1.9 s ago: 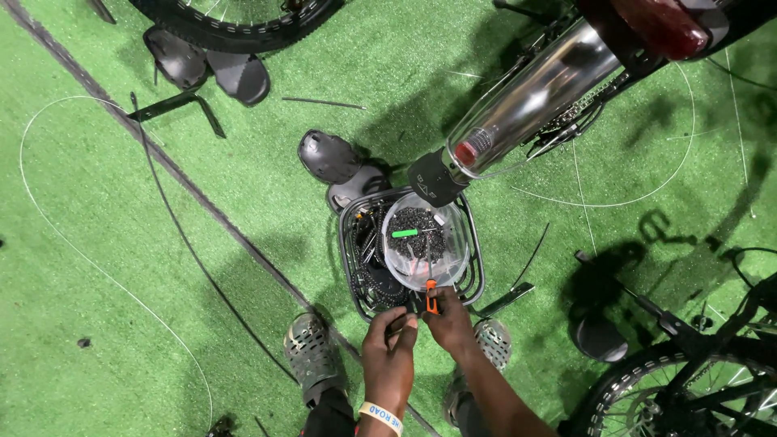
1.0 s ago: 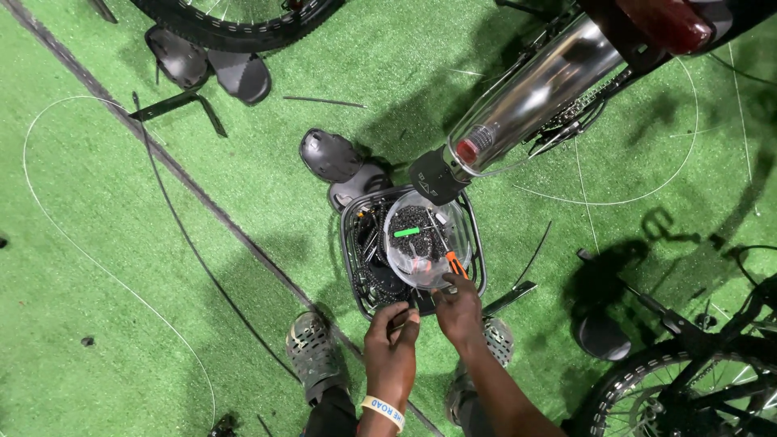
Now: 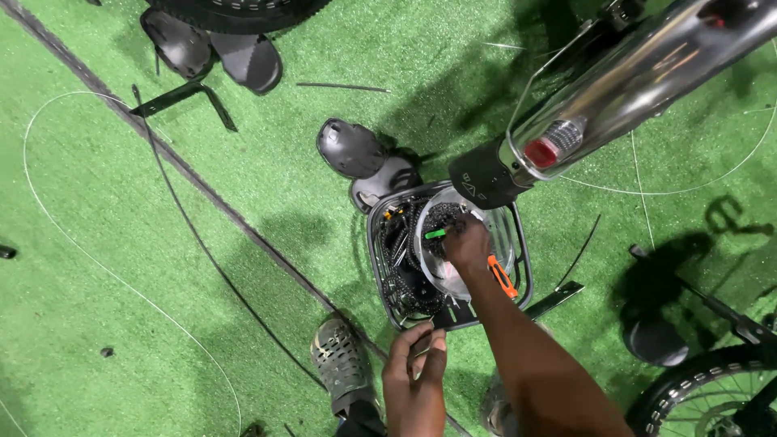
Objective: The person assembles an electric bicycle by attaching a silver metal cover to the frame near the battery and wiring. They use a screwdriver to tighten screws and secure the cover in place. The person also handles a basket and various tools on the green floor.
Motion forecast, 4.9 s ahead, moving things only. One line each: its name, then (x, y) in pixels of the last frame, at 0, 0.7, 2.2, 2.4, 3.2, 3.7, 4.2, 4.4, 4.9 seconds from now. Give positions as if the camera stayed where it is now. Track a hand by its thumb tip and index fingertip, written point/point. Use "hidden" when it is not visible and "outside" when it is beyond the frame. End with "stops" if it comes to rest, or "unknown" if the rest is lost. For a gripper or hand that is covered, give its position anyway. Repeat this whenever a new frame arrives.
glossy black L-shaped metal bracket: (554, 300) (554, 300) (554, 300) (554, 300) (558, 289) (656, 314) (581, 349) (497, 340) (430, 303)
left hand: (440, 349)/(432, 331) (462, 354)/(452, 333) (468, 332)/(468, 317) (496, 339)/(499, 331) (525, 343)/(520, 326) (621, 360)/(626, 350) (581, 380)/(581, 360) (500, 361)/(496, 349) (450, 344)/(440, 334)
right hand: (455, 231)/(451, 227) (442, 215)/(450, 207) (490, 339)/(484, 313) (553, 293)/(555, 291) (523, 300)/(538, 286) (655, 316)/(644, 301) (606, 402)/(614, 351) (558, 293)/(544, 287) (456, 227)/(457, 222)

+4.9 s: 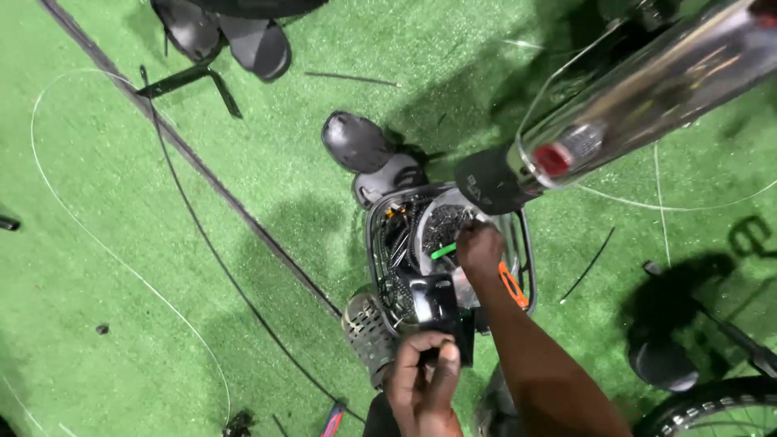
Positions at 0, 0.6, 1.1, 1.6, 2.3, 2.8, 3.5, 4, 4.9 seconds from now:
glossy black L-shaped metal bracket: (437, 313) (414, 278) (441, 349) hidden hidden hidden hidden hidden hidden
left hand: (453, 355)/(444, 344) (439, 340)/(435, 331) (406, 322)/(403, 307) (397, 409)/(387, 331) outside outside (766, 168)/outside outside/(722, 162) outside/(694, 132)
right hand: (468, 234)/(469, 229) (464, 232)/(461, 230) (527, 270)/(525, 271) (657, 279)/(614, 310) unknown

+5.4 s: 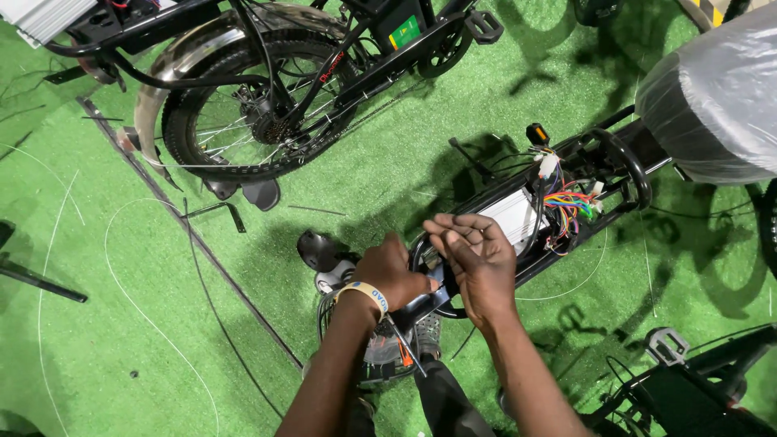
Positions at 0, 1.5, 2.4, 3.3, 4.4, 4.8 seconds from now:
glossy black L-shaped metal bracket: (413, 310) (412, 302) (404, 297) stops
left hand: (432, 288)/(405, 266) (407, 285)/(407, 276) (431, 254)/(430, 249) (426, 262)/(424, 257) stops
right hand: (451, 236)/(459, 220) (465, 244)/(469, 231) (434, 298)/(442, 262) stops

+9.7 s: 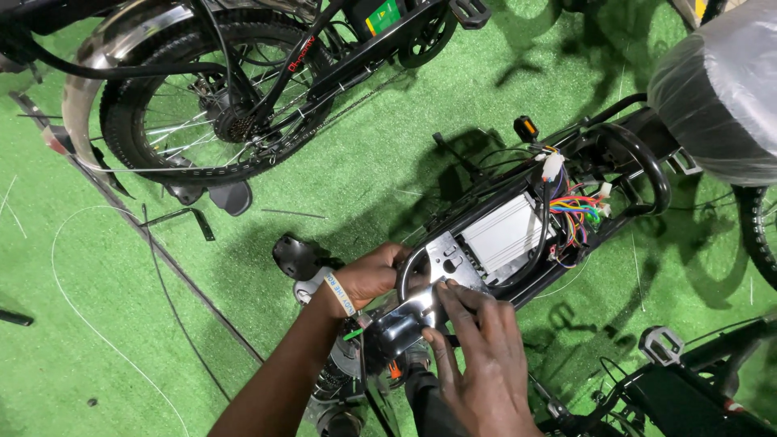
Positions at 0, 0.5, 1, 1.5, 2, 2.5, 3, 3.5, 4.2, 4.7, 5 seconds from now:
left hand: (427, 286)/(427, 280) (424, 283)/(418, 267) (424, 285)/(422, 279) (422, 284)/(427, 273) (427, 288)/(429, 281) (428, 285)/(423, 270) (425, 288)/(425, 275) (429, 288)/(430, 275) (424, 286)/(421, 269) (431, 282)/(422, 286) (428, 282)/(422, 275)

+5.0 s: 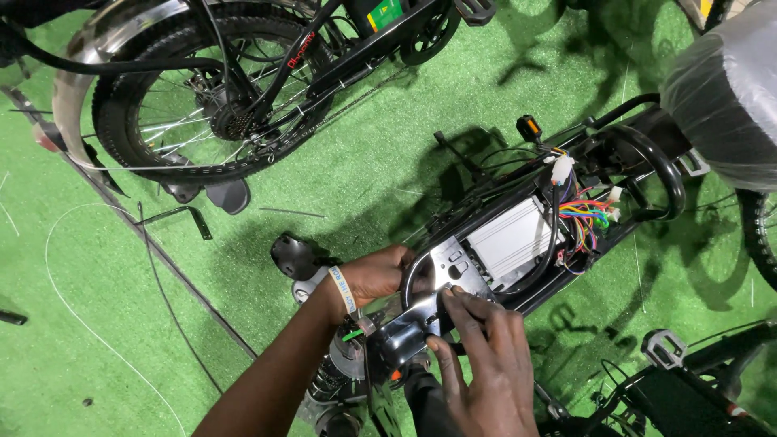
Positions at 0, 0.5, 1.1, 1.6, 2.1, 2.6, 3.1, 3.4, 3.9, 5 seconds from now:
glossy black L-shaped metal bracket: (407, 334) (408, 333) (410, 336) (412, 337) (411, 335) (412, 335) (409, 333) (410, 329) (404, 331) (395, 323)
left hand: (429, 285)/(422, 276) (434, 280)/(424, 276) (431, 290)/(428, 274) (439, 291)/(433, 274) (438, 289)/(431, 273) (440, 283)/(431, 274) (442, 283)/(431, 283) (436, 284)/(431, 264) (432, 281)/(424, 269) (369, 252)/(385, 242)
right hand: (429, 342)/(446, 294) (430, 341)/(447, 292) (434, 343)/(451, 295) (436, 341)/(455, 294) (437, 341)/(455, 295) (435, 341)/(455, 295) (436, 340)/(454, 294) (436, 338)/(457, 292) (433, 340)/(450, 291) (446, 346)/(460, 312)

